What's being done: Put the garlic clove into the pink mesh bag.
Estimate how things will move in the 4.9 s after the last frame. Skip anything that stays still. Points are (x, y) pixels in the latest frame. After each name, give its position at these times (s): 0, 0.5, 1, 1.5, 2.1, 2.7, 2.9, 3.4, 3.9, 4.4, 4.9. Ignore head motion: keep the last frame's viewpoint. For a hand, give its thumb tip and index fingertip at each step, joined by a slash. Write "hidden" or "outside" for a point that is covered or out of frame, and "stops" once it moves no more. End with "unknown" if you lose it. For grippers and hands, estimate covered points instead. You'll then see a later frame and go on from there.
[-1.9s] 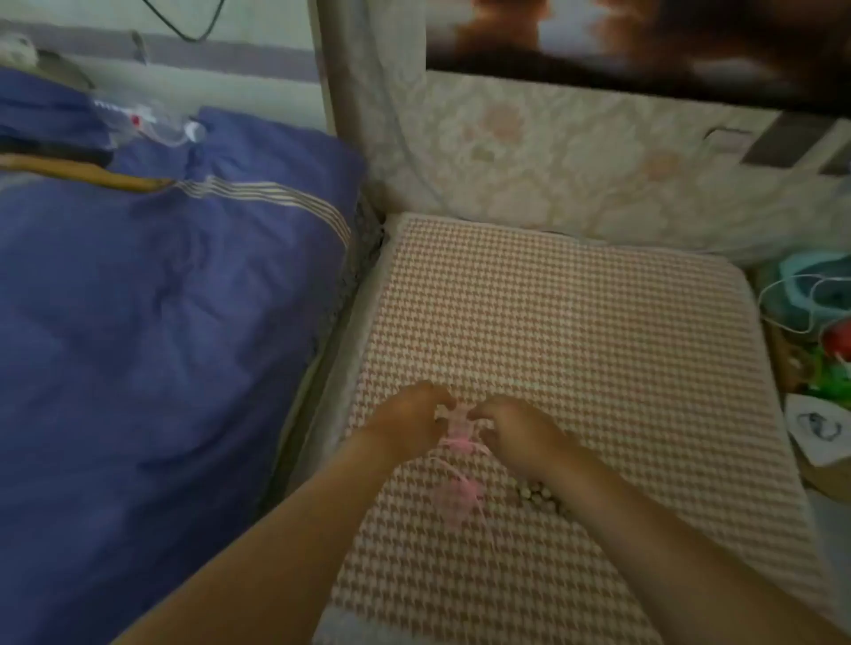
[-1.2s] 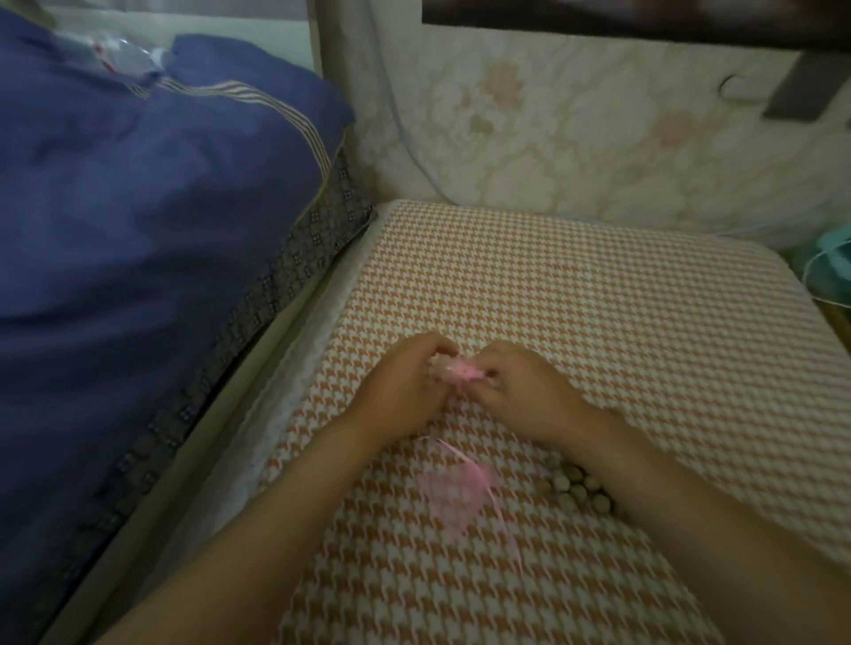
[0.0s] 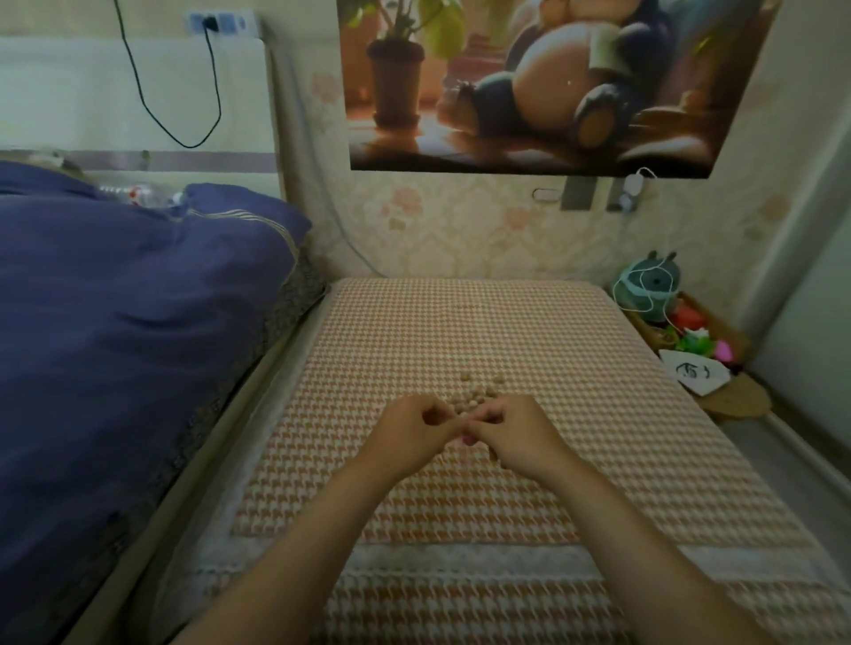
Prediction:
pink mesh drawstring bag: (467, 434) (449, 426) (436, 428) (452, 455) (449, 432) (436, 422) (447, 422) (452, 426) (445, 412) (432, 413) (424, 419)
pink mesh drawstring bag: hidden hidden hidden hidden hidden hidden hidden hidden (402, 426) (386, 410) hidden
left hand: (471, 418)/(460, 429) (433, 410)/(443, 405) (421, 400)/(438, 407) (445, 443)/(442, 438) (453, 398)/(427, 428) (428, 411)/(433, 405) (439, 415)/(441, 404) (452, 412)/(449, 407) (405, 443)/(409, 412) (385, 418)/(386, 378) (418, 391)/(410, 409)
right hand: (464, 421)/(463, 438) (451, 410)/(452, 406) (448, 418)/(435, 420) (457, 439)/(456, 441) (459, 410)/(449, 407) (460, 424)/(461, 418) (464, 391)/(463, 387) (443, 403)/(442, 401) (462, 404)/(454, 402) (448, 404)/(441, 404) (467, 393)/(448, 382)

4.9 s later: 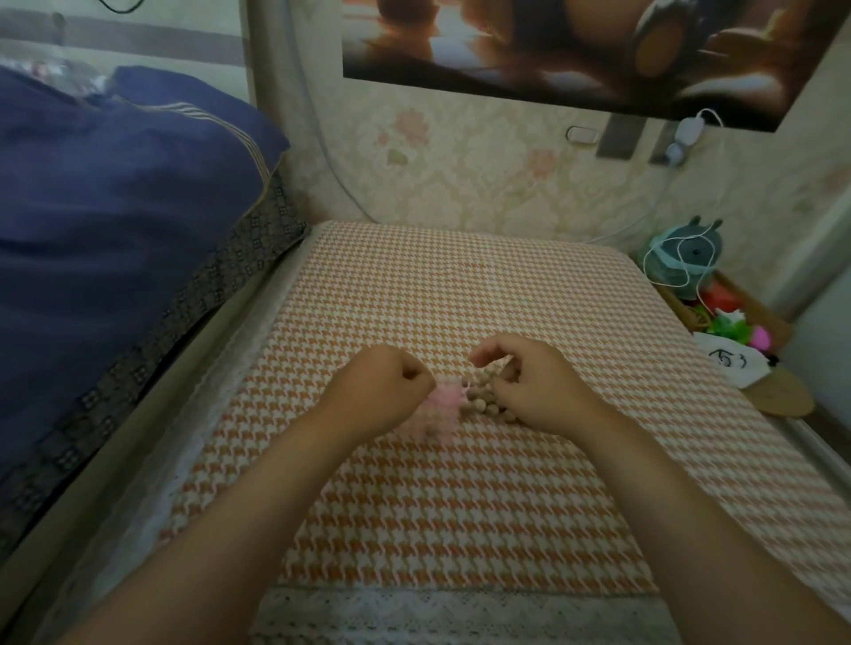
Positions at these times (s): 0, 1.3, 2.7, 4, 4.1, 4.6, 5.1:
pink mesh drawstring bag: (433, 411) (430, 415) (440, 412) (539, 428) (541, 428) (543, 433) (532, 420)
left hand: (429, 373)/(415, 396) (425, 378)/(439, 384) (431, 379)/(446, 375) (504, 409)/(501, 406) (502, 409)/(497, 408) (558, 398)/(552, 394) (471, 358)/(481, 352)
right hand: (493, 379)/(471, 363) (428, 381)/(424, 377) (434, 377)/(432, 370) (567, 410)/(556, 408) (564, 410)/(553, 408) (561, 408)/(549, 408) (551, 397)/(540, 398)

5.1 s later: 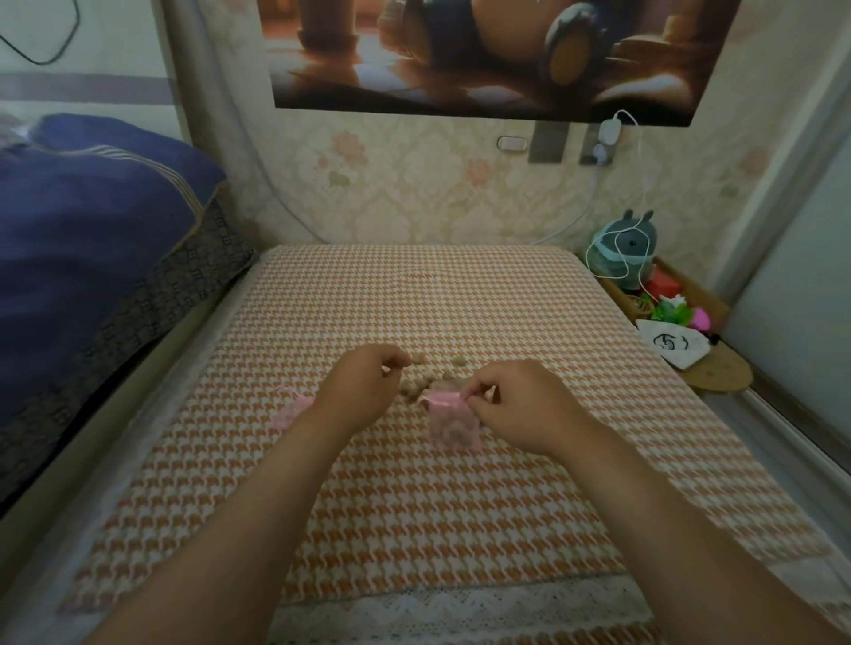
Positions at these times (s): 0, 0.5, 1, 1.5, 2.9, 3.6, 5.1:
pink mesh drawstring bag: (452, 419) (443, 419) (447, 422) (447, 417) (449, 421) (397, 408) (369, 402)
left hand: (396, 365)/(408, 359) (408, 392)/(411, 385) (459, 377)/(457, 375) (422, 371)/(430, 367) (452, 382)/(456, 389) (381, 388)/(395, 391) (361, 372)/(374, 369)
right hand: (468, 394)/(460, 397) (457, 395)/(451, 396) (462, 394)/(454, 397) (464, 394)/(456, 395) (461, 396)/(454, 398) (445, 415)/(426, 408) (424, 344)/(415, 334)

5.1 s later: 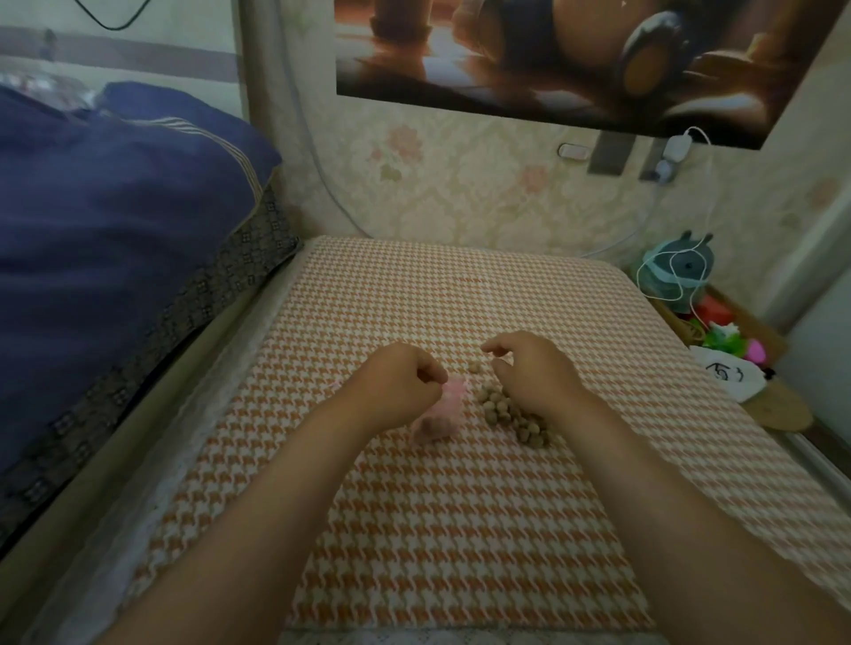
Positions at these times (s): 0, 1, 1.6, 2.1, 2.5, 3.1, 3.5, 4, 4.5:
pink mesh drawstring bag: (440, 412) (460, 424) (459, 433) (461, 424) (461, 425) (461, 434) (458, 431) (462, 429) (463, 436)
left hand: (434, 379)/(446, 377) (448, 404)/(470, 393) (456, 397)/(476, 397) (462, 388)/(479, 388) (462, 390)/(480, 388) (459, 403)/(471, 414) (447, 400)/(474, 397) (452, 398)/(457, 412) (463, 403)/(466, 400)
right hand: (493, 355)/(482, 343) (467, 377)/(468, 371) (474, 399)/(463, 400) (537, 362)/(517, 349) (521, 376)/(505, 377) (465, 391)/(465, 384) (467, 400)/(454, 396) (483, 413)/(463, 400) (486, 425)/(484, 426)

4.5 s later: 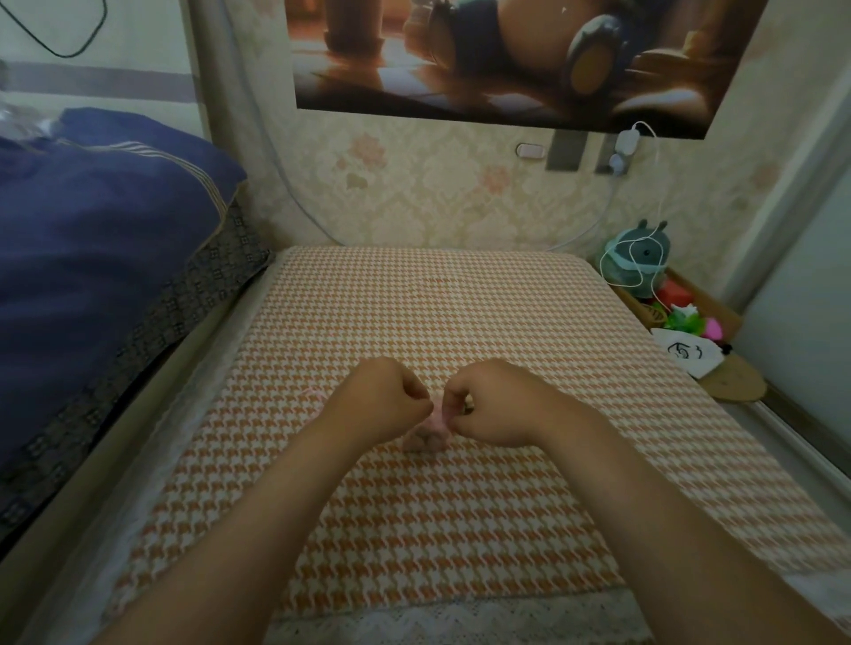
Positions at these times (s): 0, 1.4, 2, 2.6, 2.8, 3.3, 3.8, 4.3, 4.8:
pink mesh drawstring bag: (428, 428) (495, 440) (500, 437) (495, 433) (495, 433) (501, 431) (507, 434) (487, 416) (462, 414)
left hand: (426, 398)/(430, 394) (470, 405)/(470, 399) (508, 407)/(513, 396) (456, 395)/(467, 382) (456, 400)/(469, 397) (512, 380)/(514, 374) (503, 406)/(513, 401) (476, 391)/(491, 395) (455, 388)/(460, 388)
right hand: (449, 416)/(447, 417) (506, 406)/(523, 430) (514, 412)/(511, 424) (504, 402)/(490, 416) (503, 402)/(486, 413) (517, 407)/(501, 404) (521, 411)/(506, 409) (520, 411)/(507, 409) (513, 415)/(507, 417)

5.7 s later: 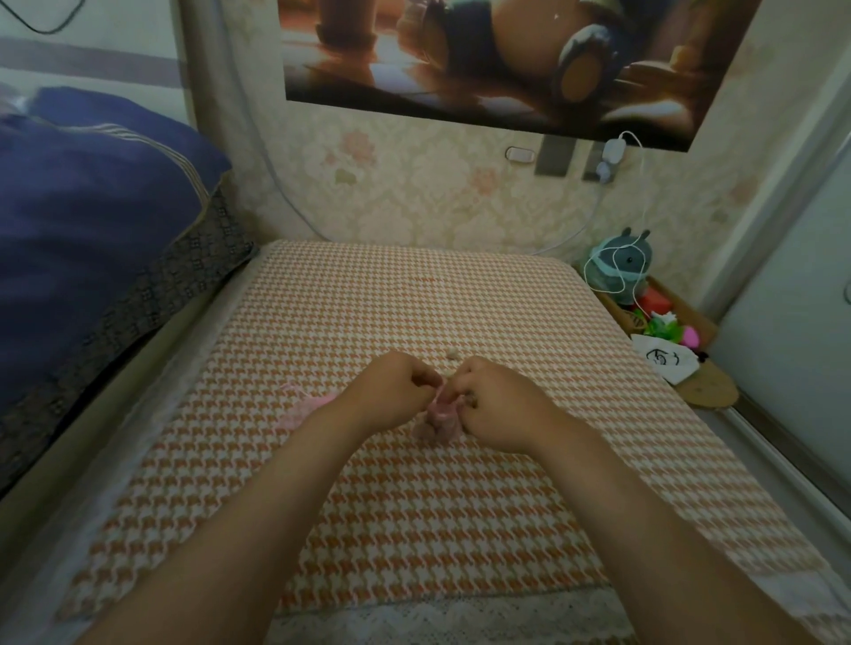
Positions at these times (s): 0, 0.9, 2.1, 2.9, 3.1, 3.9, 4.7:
pink mesh drawstring bag: (440, 418) (439, 413) (440, 413) (438, 412) (441, 410) (439, 414) (413, 404)
left hand: (428, 390)/(445, 388) (425, 381)/(440, 385) (451, 433)/(443, 409) (446, 418)/(447, 386) (440, 378)/(432, 397) (429, 385)/(440, 384) (411, 374)/(416, 377)
right hand: (448, 405)/(434, 403) (466, 365)/(466, 363) (428, 401)/(420, 396) (495, 364)/(467, 364) (488, 397)/(470, 401) (446, 372)/(440, 366) (481, 353)/(464, 357)

